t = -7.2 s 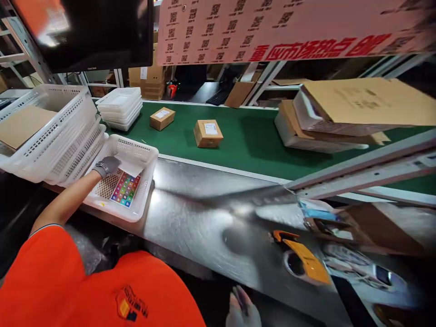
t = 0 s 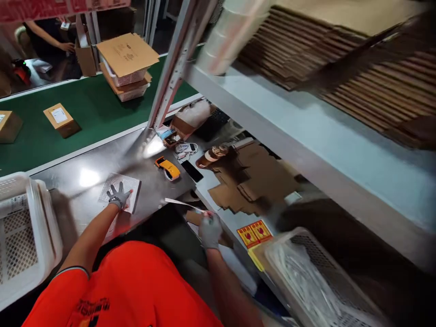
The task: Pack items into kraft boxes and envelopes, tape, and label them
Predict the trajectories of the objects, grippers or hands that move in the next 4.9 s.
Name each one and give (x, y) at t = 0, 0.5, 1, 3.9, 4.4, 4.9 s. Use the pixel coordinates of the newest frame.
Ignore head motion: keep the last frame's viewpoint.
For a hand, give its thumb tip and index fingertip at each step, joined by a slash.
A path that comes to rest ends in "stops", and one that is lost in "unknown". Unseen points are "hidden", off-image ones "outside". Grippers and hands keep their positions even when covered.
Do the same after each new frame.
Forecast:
white shipping label: hidden hidden hidden (139, 209) (141, 203) (148, 211)

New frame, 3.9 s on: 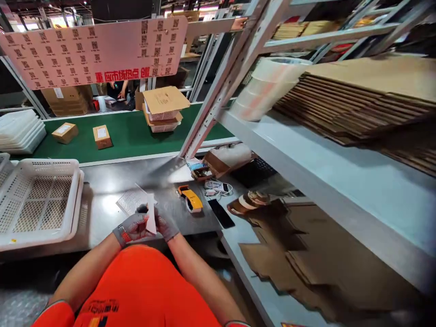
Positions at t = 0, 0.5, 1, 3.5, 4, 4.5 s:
white shipping label: (151, 216) (154, 215) (158, 225) (163, 229) (140, 207) (141, 206)
left hand: (150, 214)/(154, 219) (160, 220)/(158, 221) (163, 226)/(160, 224) (152, 232)/(153, 233) (133, 232)/(134, 235) (127, 230)/(126, 236)

